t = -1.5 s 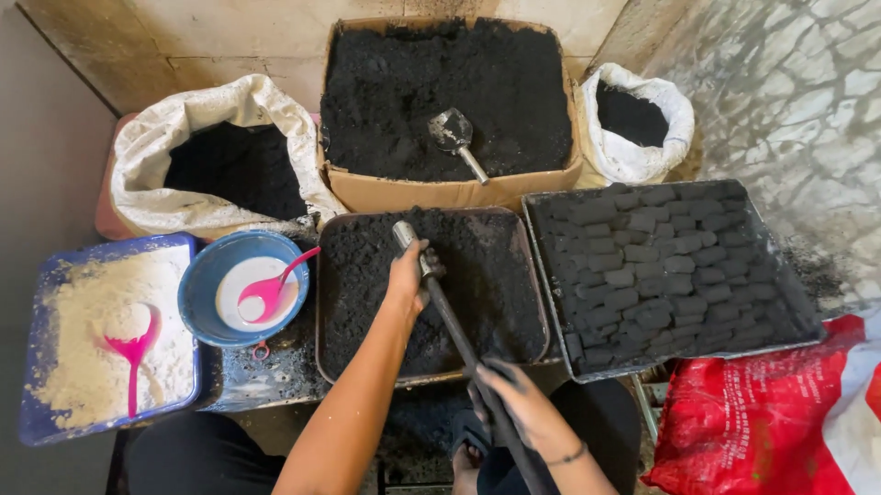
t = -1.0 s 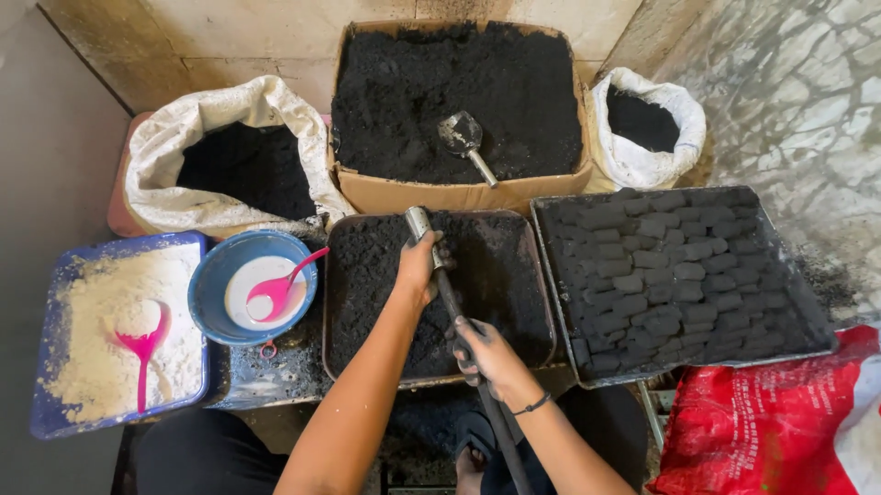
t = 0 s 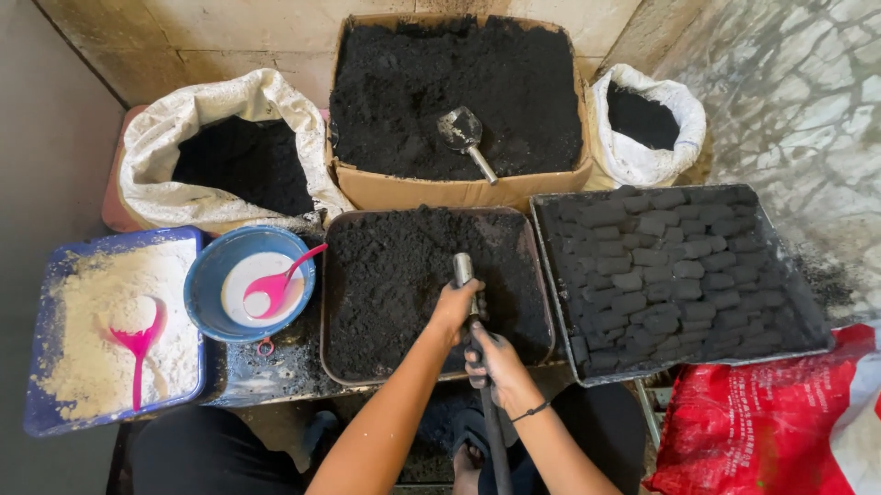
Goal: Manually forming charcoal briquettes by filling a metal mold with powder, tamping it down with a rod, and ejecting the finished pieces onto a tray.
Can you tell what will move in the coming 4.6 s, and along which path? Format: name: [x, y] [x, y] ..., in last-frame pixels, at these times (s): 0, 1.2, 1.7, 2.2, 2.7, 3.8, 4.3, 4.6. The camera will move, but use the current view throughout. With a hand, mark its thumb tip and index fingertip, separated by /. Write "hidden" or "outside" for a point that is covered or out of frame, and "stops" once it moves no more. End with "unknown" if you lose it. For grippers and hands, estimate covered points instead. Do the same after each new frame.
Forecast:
metal tube mold: [465, 278] [494, 295] [466, 290] [378, 272] [357, 287] stops
dark tamping rod: [489, 403] [493, 410] [487, 405] [460, 334] [444, 337] [435, 345] stops
charcoal briquette: hidden hidden [473, 257] [473, 257] [469, 253] [503, 260] [520, 266] [630, 240]
left hand: [485, 284]/[477, 287] [516, 305]/[498, 303] [488, 278]/[464, 287] [374, 261]/[400, 269] [345, 269]/[373, 282] [355, 276]/[367, 288] stops
right hand: [472, 324]/[464, 341] [476, 342]/[483, 332] [453, 347]/[461, 331] [427, 310]/[434, 281] [475, 270]/[470, 249] [499, 277]/[502, 259] [511, 274]/[524, 264] [608, 232]/[626, 235]

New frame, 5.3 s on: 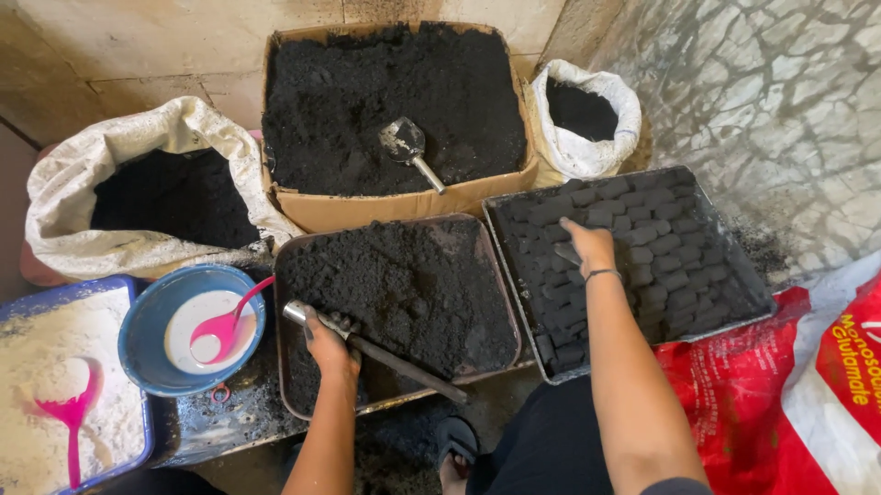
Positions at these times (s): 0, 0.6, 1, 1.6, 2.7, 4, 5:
metal tube mold: [315, 320] [314, 320] [315, 321] [317, 316] [401, 303] [394, 291] [421, 288]
dark tamping rod: [402, 366] [402, 367] [402, 369] [402, 362] [464, 282] [458, 291] [458, 291]
charcoal briquette: [574, 239] [563, 229] [547, 215] stops
left hand: [307, 309]/[313, 320] [307, 310]/[314, 322] [307, 307]/[320, 317] [310, 302]/[322, 310] [427, 308]/[407, 280] [396, 267]/[366, 277] [430, 310]/[423, 273]
right hand: [557, 217]/[576, 230] [549, 236]/[587, 216] [532, 237]/[585, 219] [408, 374]/[413, 363] [479, 318]/[489, 312] [412, 339]/[426, 315] [423, 297]/[423, 273]

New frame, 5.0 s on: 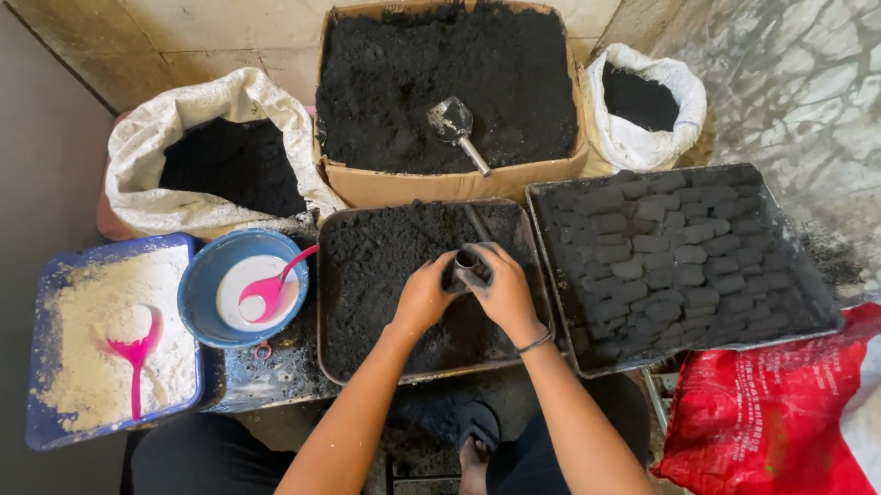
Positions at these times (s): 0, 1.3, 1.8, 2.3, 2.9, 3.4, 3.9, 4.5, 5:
metal tube mold: [461, 268] [450, 292] [450, 290] [454, 282] [453, 283] [449, 285] [458, 278] [453, 280] [452, 281]
left hand: [467, 291]/[464, 254] [453, 304]/[443, 275] [454, 303]/[443, 277] [456, 300]/[444, 274] [455, 297]/[442, 274] [454, 299]/[441, 279] [449, 302]/[439, 294] [455, 299]/[441, 276] [454, 298]/[442, 278]
right hand: [462, 277]/[465, 253] [399, 280]/[405, 245] [411, 252]/[407, 241] [448, 254]/[447, 237] [450, 265]/[452, 235] [423, 266]/[421, 240] [405, 268]/[394, 266] [445, 251]/[441, 226] [450, 262]/[451, 234]

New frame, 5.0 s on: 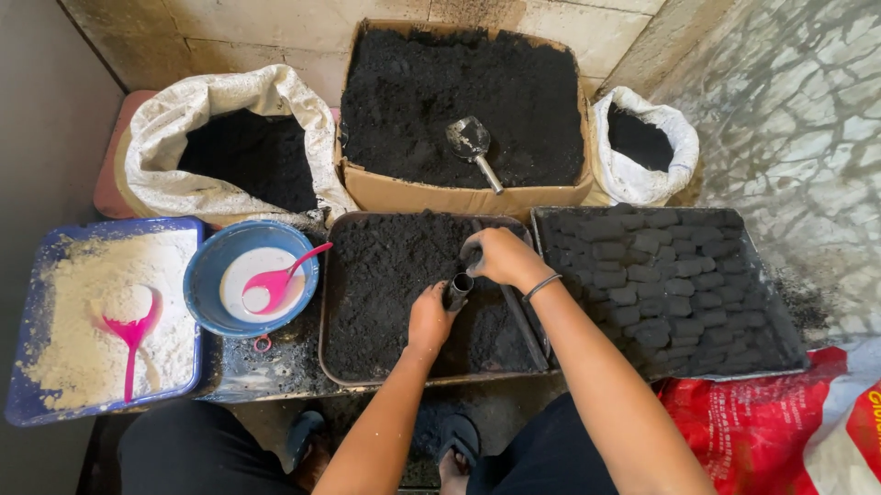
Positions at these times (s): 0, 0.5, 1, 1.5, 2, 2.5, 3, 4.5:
left hand: [458, 307]/[448, 287] [457, 306]/[446, 285] [455, 307]/[444, 296] [457, 309]/[444, 290] [459, 308]/[446, 288] [458, 307]/[445, 288] [457, 307]/[444, 289] [448, 310]/[444, 308]
right hand: [467, 270]/[467, 244] [458, 274]/[462, 258] [394, 299]/[384, 258] [407, 263]/[404, 252] [470, 252]/[470, 237] [482, 268]/[480, 250] [482, 269]/[478, 253] [395, 282]/[391, 283]

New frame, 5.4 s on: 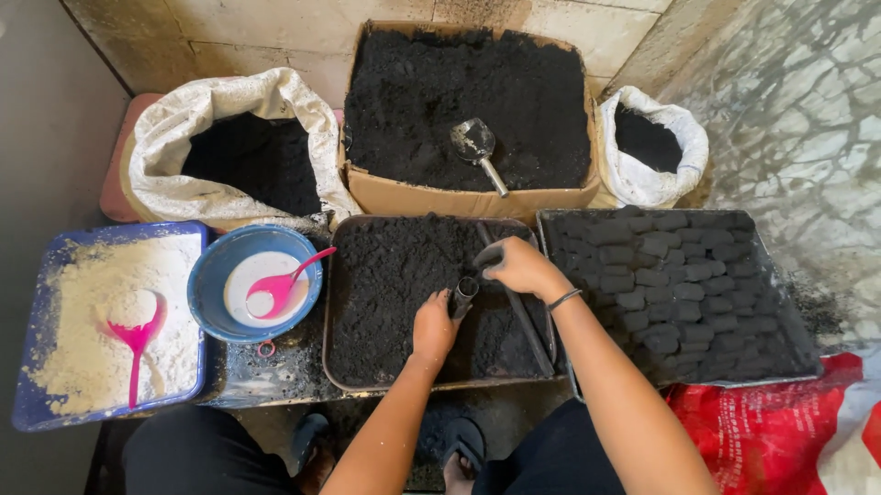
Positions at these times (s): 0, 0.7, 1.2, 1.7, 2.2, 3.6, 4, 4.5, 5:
dark tamping rod: [516, 300] [516, 300] [516, 300] [516, 300] [516, 300] [513, 296] [510, 296] [542, 213] [565, 217]
right hand: [480, 270]/[482, 254] [389, 305]/[381, 267] [402, 278]/[399, 272] [475, 270]/[472, 255] [473, 276]/[476, 257] [522, 327]/[538, 306] [517, 342]/[529, 309] [533, 208]/[545, 203] [537, 222]/[540, 222]

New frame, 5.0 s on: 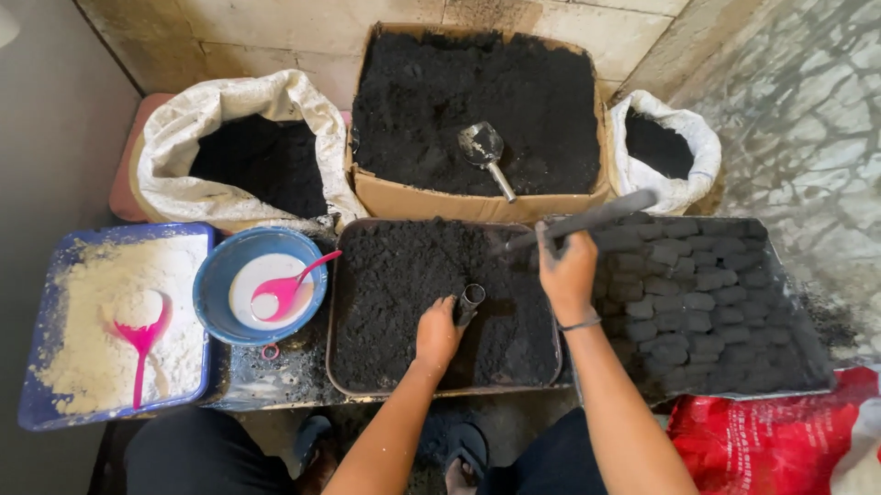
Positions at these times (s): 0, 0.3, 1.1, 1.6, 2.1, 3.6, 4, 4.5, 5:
dark tamping rod: [575, 224] [566, 228] [518, 259] [522, 260] [518, 262] [526, 256] [523, 257] [517, 254] [520, 268]
right hand: [546, 229]/[549, 229] [533, 238]/[537, 242] [492, 270]/[496, 271] [501, 266]/[503, 260] [496, 270]/[504, 266] [506, 260]/[507, 256] [503, 265]/[504, 260] [492, 265]/[499, 265] [497, 277]/[503, 273]

